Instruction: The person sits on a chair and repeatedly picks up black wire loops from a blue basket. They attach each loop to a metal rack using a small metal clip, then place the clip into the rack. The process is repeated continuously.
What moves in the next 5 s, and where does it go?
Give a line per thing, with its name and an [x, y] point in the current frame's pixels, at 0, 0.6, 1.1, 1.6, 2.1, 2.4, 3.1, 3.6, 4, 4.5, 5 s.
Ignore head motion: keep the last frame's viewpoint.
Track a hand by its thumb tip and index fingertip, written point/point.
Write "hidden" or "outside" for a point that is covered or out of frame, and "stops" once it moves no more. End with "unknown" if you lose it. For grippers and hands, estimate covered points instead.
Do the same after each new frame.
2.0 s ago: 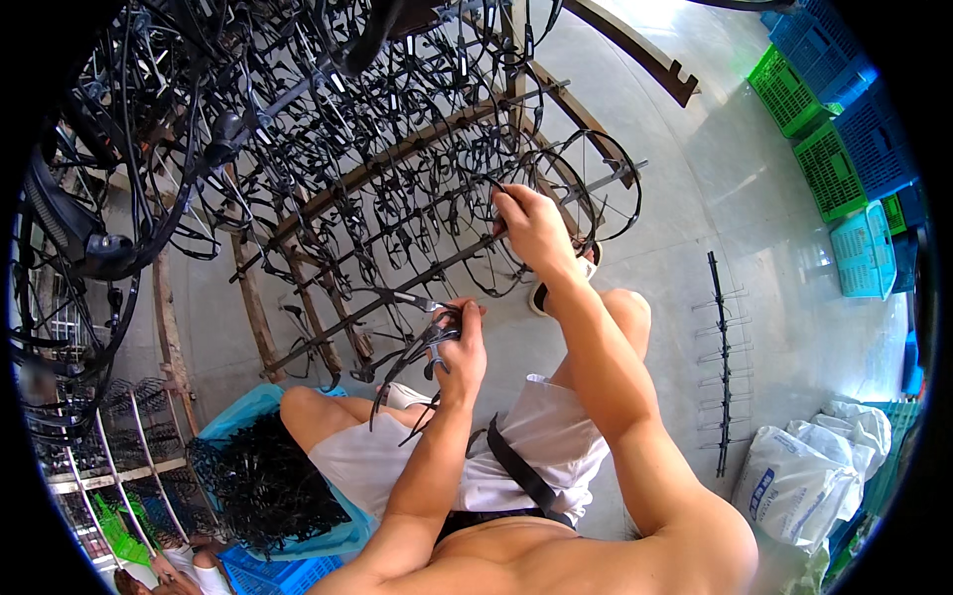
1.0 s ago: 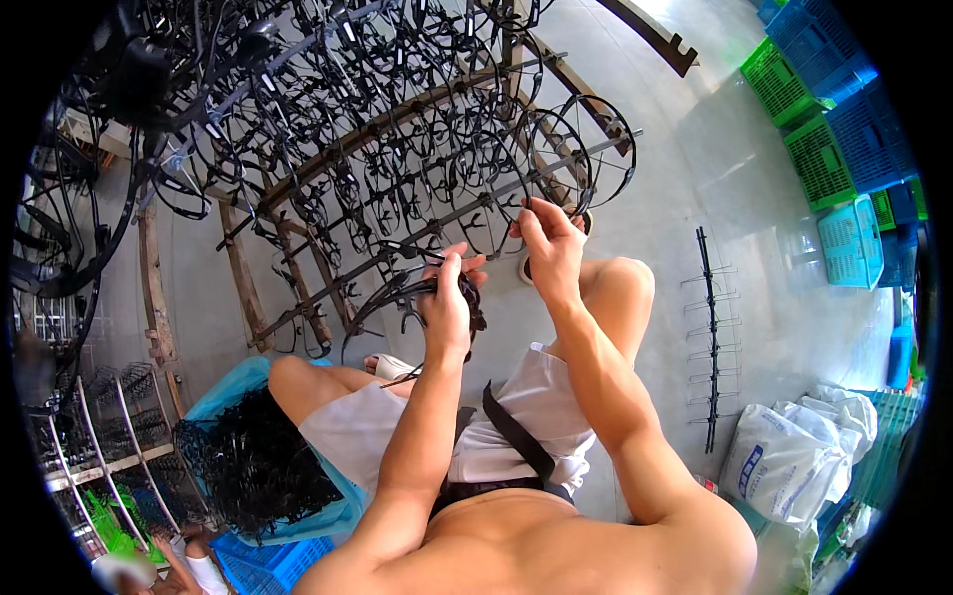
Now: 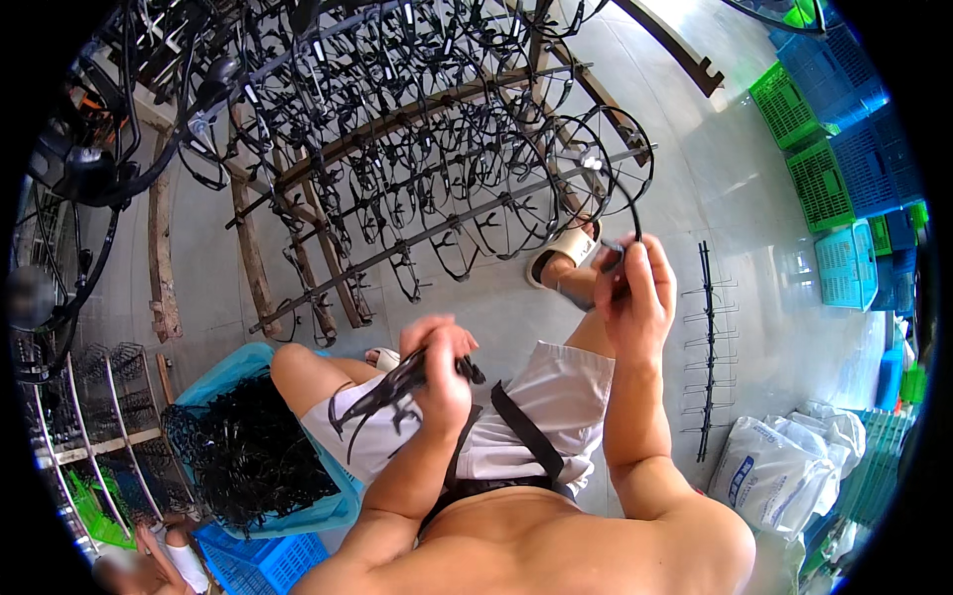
black plastic glasses frame: [631, 223] [482, 191] [484, 191] [506, 208] [503, 197] [514, 191] [518, 186] [518, 186] [518, 186] [518, 186] hidden
black plastic glasses frame: hidden hidden hidden hidden hidden hidden [566, 301] [436, 217] [431, 219] [433, 236] [457, 217]
bunch of black glasses frames: [402, 384] [383, 344] [383, 340] [379, 323] [375, 323] [382, 316] [319, 427] [339, 367] [334, 365] [328, 347] [319, 366]
left hand: [443, 331]/[445, 315] [432, 285]/[428, 278] [433, 285]/[431, 278] [427, 271]/[428, 266] [424, 270]/[427, 262] [411, 277]/[426, 264] [355, 418]/[358, 376] [378, 308]/[371, 299] [379, 305]/[376, 298] [375, 293]/[375, 291] [313, 338]/[353, 308]
right hand: [624, 248]/[604, 246] [478, 183]/[468, 191] [485, 185]/[473, 195] [495, 258]/[495, 234] [494, 245]/[490, 232] [501, 242]/[499, 224] [598, 269]/[562, 275] [427, 214]/[424, 228] [432, 217]/[420, 227] [436, 274]/[432, 267] [383, 357]/[373, 330]

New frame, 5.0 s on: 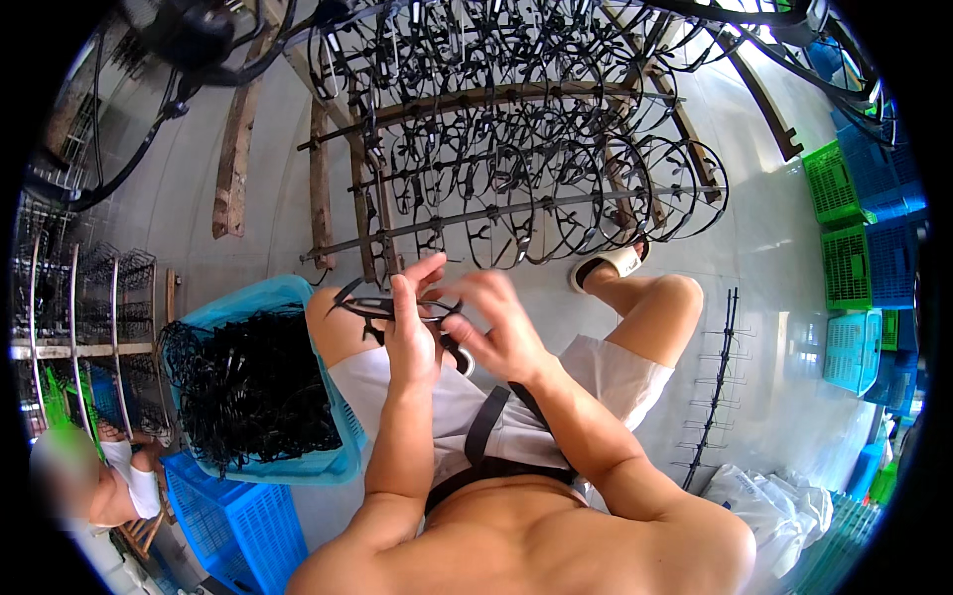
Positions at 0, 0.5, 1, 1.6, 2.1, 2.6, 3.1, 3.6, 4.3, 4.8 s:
black plastic glasses frame: [417, 312] [536, 261] [472, 197] [460, 197] [470, 222] [474, 217] [486, 211] stops
bunch of black glasses frames: [384, 309] [355, 346] [333, 393] [352, 314] [348, 300] [349, 293] [371, 303] [426, 227] [417, 235] [421, 235]
left hand: [390, 277]/[433, 259] [402, 308]/[388, 274] [433, 377]/[341, 343] [408, 284]/[407, 274] [411, 270]/[406, 260] [409, 269]/[404, 256] [430, 327]/[422, 311] [405, 282]/[398, 261] [408, 280]/[403, 270] [400, 267]/[404, 255]
right hand: [456, 315]/[455, 284] [545, 247]/[526, 246] [464, 196]/[468, 195] [461, 198]/[452, 198] [462, 259]/[469, 240] [466, 237]/[467, 227] [388, 341]/[383, 314] [424, 220]/[419, 236] [419, 225]/[409, 237] [415, 267]/[420, 243]

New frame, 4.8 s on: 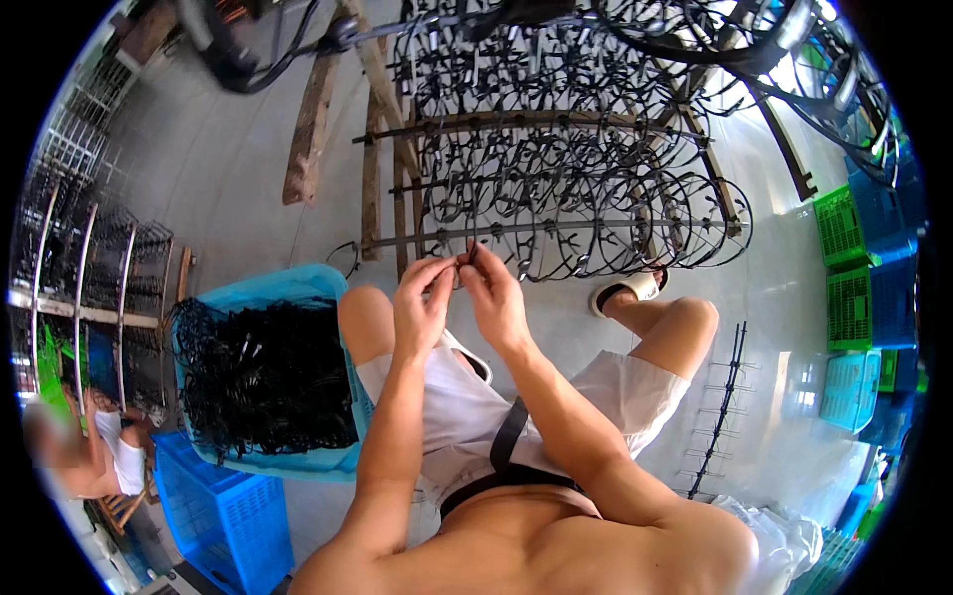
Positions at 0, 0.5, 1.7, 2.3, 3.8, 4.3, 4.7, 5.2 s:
black metal rod with wire clips: [548, 225] [563, 227] [548, 267] [542, 260] stops
black metal rod with wire clips: [725, 409] [725, 409] [725, 409] [725, 409] [691, 429] [706, 428] [726, 408] [736, 363]
left hand: [447, 271]/[451, 260] [387, 252]/[382, 236] [358, 322]/[351, 316] [473, 325]/[473, 326] [525, 303]/[514, 303] [524, 302]/[517, 299] [521, 319]/[515, 314] [632, 247]/[636, 250]
right hand: [463, 272]/[467, 250] [719, 243]/[723, 209] [654, 254]/[654, 253] [667, 254]/[673, 241] [653, 517]/[665, 519] [641, 496]/[628, 507] [653, 507]/[641, 519] [751, 544]/[751, 557]

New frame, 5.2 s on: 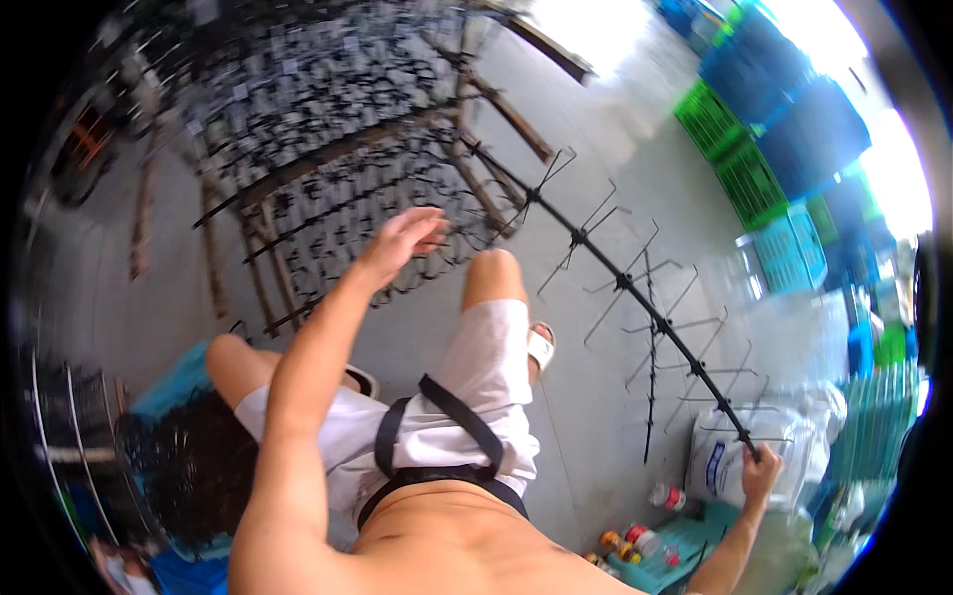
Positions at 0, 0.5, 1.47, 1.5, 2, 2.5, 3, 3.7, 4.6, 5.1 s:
black metal rod with wire clips: [625, 283] [383, 259] [363, 238] [364, 238] [355, 236] stops
bunch of black glasses frames: hidden hidden hidden hidden hidden hidden [272, 419] [249, 451] [211, 481] [197, 489]
left hand: [423, 214]/[437, 217] [258, 282]/[270, 284] [250, 285]/[258, 299] [251, 284]/[259, 299] [254, 277]/[266, 293] [255, 444]/[253, 444] [273, 419]/[262, 411] [248, 453]/[249, 449] [209, 471]/[211, 464] [201, 476]/[199, 463]
right hand: [745, 448]/[753, 460] [682, 228]/[701, 226] [554, 169]/[548, 159] [554, 169]/[548, 159] [555, 158]/[550, 148] [585, 187]/[592, 176] [443, 298]/[440, 284] [276, 412]/[270, 400] [186, 445]/[203, 454] [201, 389]/[222, 398]

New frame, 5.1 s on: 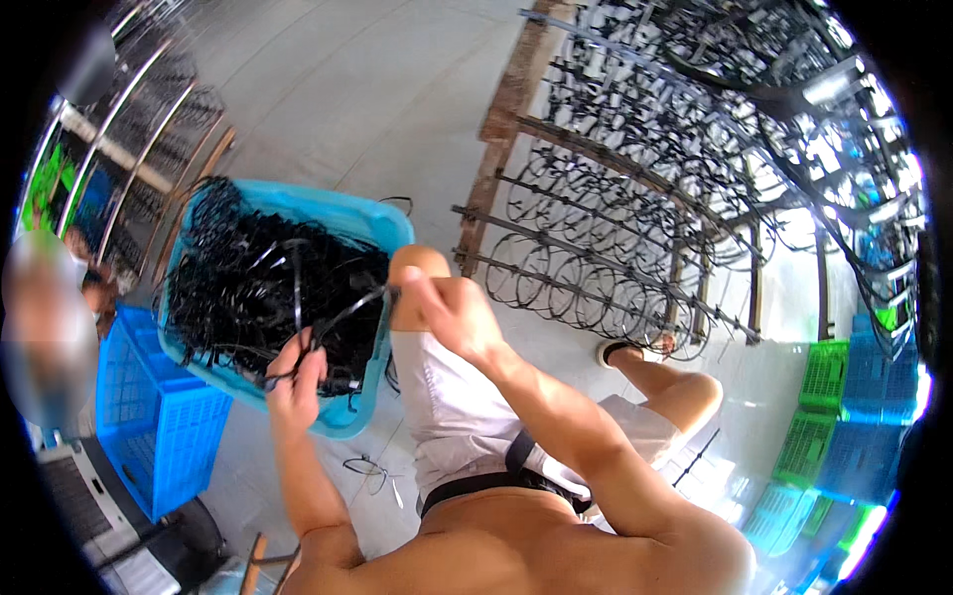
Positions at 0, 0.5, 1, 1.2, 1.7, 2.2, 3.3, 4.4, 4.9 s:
bunch of black glasses frames: [295, 361] [321, 339] [376, 307] [407, 351] [444, 324] [454, 310] [379, 404] [493, 355] [490, 322]
black plastic glasses frame: [357, 303] [632, 288] [527, 235] [531, 238] [527, 240] [528, 243] [528, 233] stops
black plastic glasses frame: hidden hidden hidden hidden hidden hidden [535, 397] [583, 261] [586, 265]
left hand: [316, 355]/[320, 336] [352, 311]/[358, 307] [421, 293]/[425, 292] [486, 300]/[481, 290] [514, 294]/[508, 287] [520, 277]/[514, 265] [463, 395]/[477, 385] [557, 306]/[558, 289] [571, 298]/[566, 294]
right hand: [406, 281]/[411, 300] [640, 290]/[622, 283] [527, 217]/[527, 218] [535, 220]/[535, 221] [533, 218]/[532, 217] [540, 224]/[537, 226] [549, 402]/[543, 395] [600, 238]/[590, 245] [607, 243]/[597, 260]

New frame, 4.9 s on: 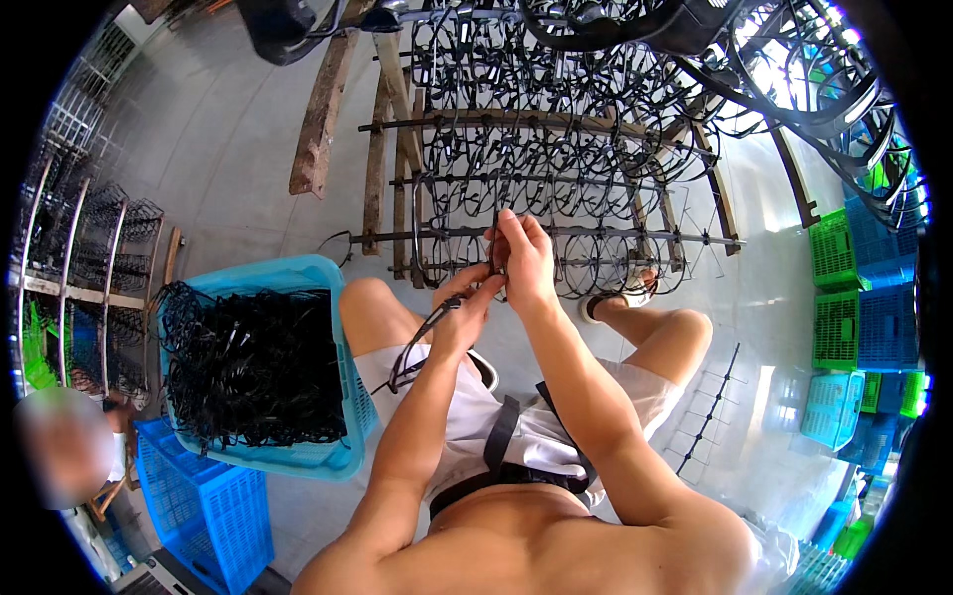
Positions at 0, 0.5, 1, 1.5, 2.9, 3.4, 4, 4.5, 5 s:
bunch of black glasses frames: [426, 332] [443, 343] [461, 352] [422, 348] [482, 351] [483, 340] [483, 336] [485, 318] [505, 403]
black plastic glasses frame: hidden hidden hidden [472, 353] [546, 235] [538, 230] [536, 237] [541, 245] [554, 239]
left hand: [498, 279]/[495, 276] [501, 274]/[498, 271] [506, 271]/[493, 258] [404, 290]/[435, 290] [543, 303]/[538, 287] [545, 287]/[541, 279] [543, 285]/[530, 266] [546, 278]/[542, 274] [573, 374]/[556, 325]
right hand: [508, 211]/[506, 232] [509, 211]/[507, 231] [510, 209]/[499, 219] [479, 354]/[466, 345] [542, 191]/[527, 192] [528, 190]/[517, 191] [534, 208]/[524, 204] [541, 206]/[530, 203] [553, 334]/[525, 356]

